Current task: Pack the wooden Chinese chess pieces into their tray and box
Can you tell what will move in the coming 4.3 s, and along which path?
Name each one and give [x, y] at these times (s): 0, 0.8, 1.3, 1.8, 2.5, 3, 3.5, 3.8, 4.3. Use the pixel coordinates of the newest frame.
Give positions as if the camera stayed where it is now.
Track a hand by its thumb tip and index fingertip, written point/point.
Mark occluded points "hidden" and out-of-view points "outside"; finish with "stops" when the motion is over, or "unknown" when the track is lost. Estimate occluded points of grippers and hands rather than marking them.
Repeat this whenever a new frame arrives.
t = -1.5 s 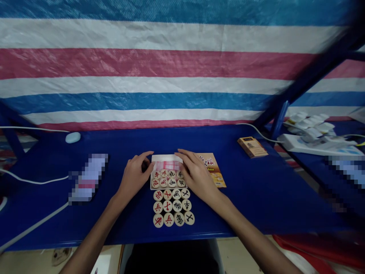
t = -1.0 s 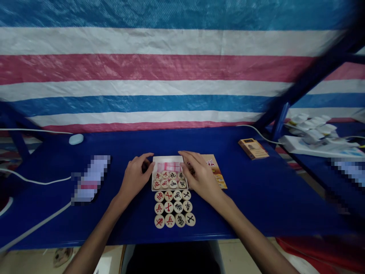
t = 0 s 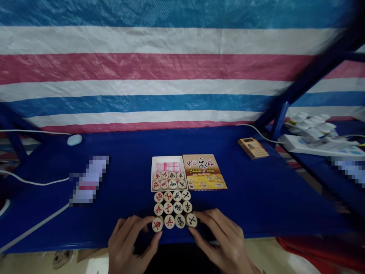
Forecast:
wooden chess piece, red chariot: [157, 224] [168, 188] [168, 191] [168, 188] [159, 175] [156, 167] hidden hidden hidden
wooden chess piece, black advisor: [192, 220] [177, 188] [177, 189] [178, 189] [182, 175] [179, 166] hidden hidden hidden
left hand: [154, 228]/[155, 220] [166, 194]/[166, 185] [170, 196]/[168, 187] [166, 195]/[169, 184] [158, 177]/[158, 170] [158, 169]/[159, 165] [155, 169]/[161, 165] [157, 170]/[163, 166] [162, 174]/[168, 171]
right hand: [198, 230]/[194, 217] [183, 196]/[178, 182] [182, 197]/[178, 183] [182, 196]/[179, 183] [186, 179]/[183, 169] [182, 170]/[180, 165] [183, 172]/[173, 167] [182, 173]/[171, 166] [180, 176]/[169, 169]

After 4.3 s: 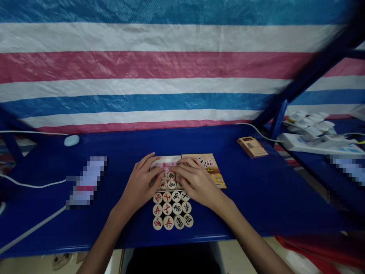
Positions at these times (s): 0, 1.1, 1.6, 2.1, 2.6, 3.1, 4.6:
wooden chess piece, red horse: [157, 223] [155, 229] [147, 219] [165, 185] [165, 186] [164, 185] [163, 169]
wooden chess piece, black cannon: [188, 220] [191, 225] [196, 218] [176, 185] [174, 184] [173, 184] [170, 168]
left hand: [161, 175]/[167, 172] [148, 235]/[155, 227] [143, 222]/[145, 213] [163, 191]/[163, 181] [162, 192]/[166, 178] [162, 191]/[163, 180] [161, 167]/[163, 164]
right hand: [180, 177]/[168, 170] [196, 235]/[192, 226] [201, 225]/[198, 213] [179, 195]/[177, 182] [179, 194]/[176, 180] [181, 192]/[173, 178] [175, 171]/[169, 167]

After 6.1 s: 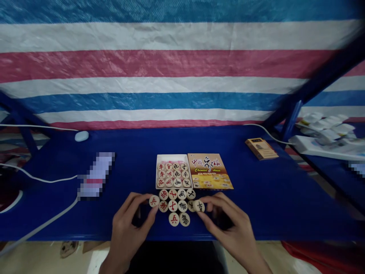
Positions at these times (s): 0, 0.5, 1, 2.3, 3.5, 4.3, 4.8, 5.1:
wooden chess piece, red soldier: [154, 201] [167, 156] [170, 168] [170, 171] [161, 159] stops
wooden chess piece, black soldier: [199, 206] [182, 158] [179, 168] [179, 172] [184, 159] stops
wooden chess piece, red elephant: [163, 206] [163, 206] [163, 206] [163, 206] [163, 206] [158, 215] [160, 197] [170, 194]
wooden chess piece, black soldier: [192, 205] [192, 205] [192, 205] [192, 205] [192, 205] [195, 213] [195, 199] [183, 192]
left hand: [153, 205]/[153, 197] [169, 163]/[168, 155] [170, 174]/[169, 165] [171, 177]/[169, 168] [161, 159]/[164, 155] [155, 220]/[162, 211] [159, 203]/[161, 193] [172, 200]/[170, 190]
right hand: [201, 213]/[200, 202] [185, 167]/[183, 155] [182, 175]/[179, 163] [181, 179]/[179, 168] [190, 163]/[184, 160] [200, 222]/[195, 211] [197, 207]/[196, 194] [185, 199]/[184, 185]

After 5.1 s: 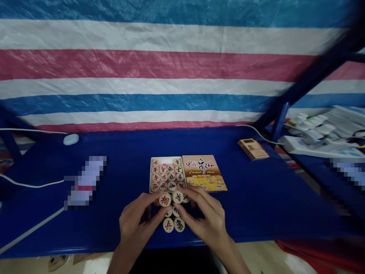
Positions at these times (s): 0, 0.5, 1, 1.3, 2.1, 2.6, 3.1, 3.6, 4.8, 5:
wooden chess piece, red elephant: [165, 199] [168, 195] [167, 194] [166, 197] [165, 197] [165, 197] [159, 185] [163, 162] stops
wooden chess piece, black soldier: [177, 197] [179, 195] [178, 193] [177, 196] [176, 197] [176, 196] [181, 185] [171, 161] stops
left hand: [166, 205]/[165, 194] [166, 203]/[166, 191] [165, 201]/[165, 192] [163, 203]/[164, 192] [161, 203]/[162, 193] [162, 204]/[163, 193] [157, 190]/[158, 180] [160, 163]/[163, 160] [160, 166]/[164, 163] [160, 166]/[165, 163]
right hand: [181, 203]/[179, 189] [181, 202]/[180, 189] [182, 202]/[180, 188] [181, 203]/[179, 191] [180, 204]/[177, 192] [179, 205]/[177, 191] [184, 189]/[182, 178] [175, 164]/[172, 159] [173, 166]/[170, 166] [174, 165]/[170, 167]

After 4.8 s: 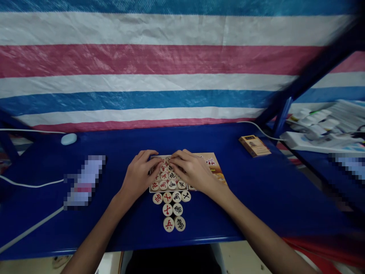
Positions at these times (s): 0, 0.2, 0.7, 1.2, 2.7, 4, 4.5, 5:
wooden chess piece, red soldier: [169, 224] [169, 224] [169, 224] [169, 224] [168, 199] [163, 195] [154, 184] [155, 185]
wooden chess piece, black elephant: [180, 224] [180, 224] [180, 224] [180, 224] [178, 199] [180, 196] [181, 183] [182, 184]
left hand: [159, 165]/[164, 161] [159, 165]/[165, 161] [154, 170]/[159, 166] [158, 232]/[159, 224] [165, 205]/[166, 195] [161, 201]/[160, 191] [156, 190]/[156, 179] [148, 197]/[150, 190]
right hand: [173, 164]/[170, 165] [174, 164]/[170, 165] [181, 170]/[175, 169] [191, 233]/[189, 221] [181, 206]/[180, 196] [182, 202]/[182, 192] [185, 191]/[181, 178] [194, 197]/[189, 189]

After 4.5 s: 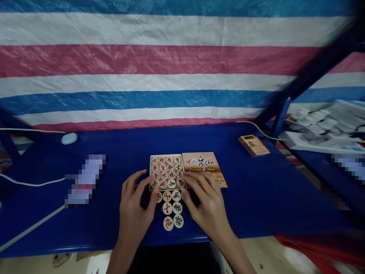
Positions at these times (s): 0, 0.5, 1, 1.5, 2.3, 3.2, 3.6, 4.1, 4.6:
wooden chess piece, red general: [157, 197] [157, 197] [157, 197] [157, 195] [167, 194] [162, 182] stops
wooden chess piece, black advisor: [185, 194] [185, 194] [185, 194] [186, 193] [177, 192] [176, 181] [172, 182] stops
left hand: [155, 189]/[156, 178] [148, 195]/[150, 188] [156, 202]/[153, 193] [157, 200]/[155, 192] [164, 200]/[167, 187] [160, 188]/[162, 176] stops
right hand: [184, 190]/[180, 176] [194, 196]/[188, 188] [190, 203]/[189, 191] [189, 201]/[188, 190] [181, 200]/[178, 187] [179, 188]/[176, 176] [178, 189]/[170, 177] [184, 188]/[173, 173] [187, 188]/[177, 176]

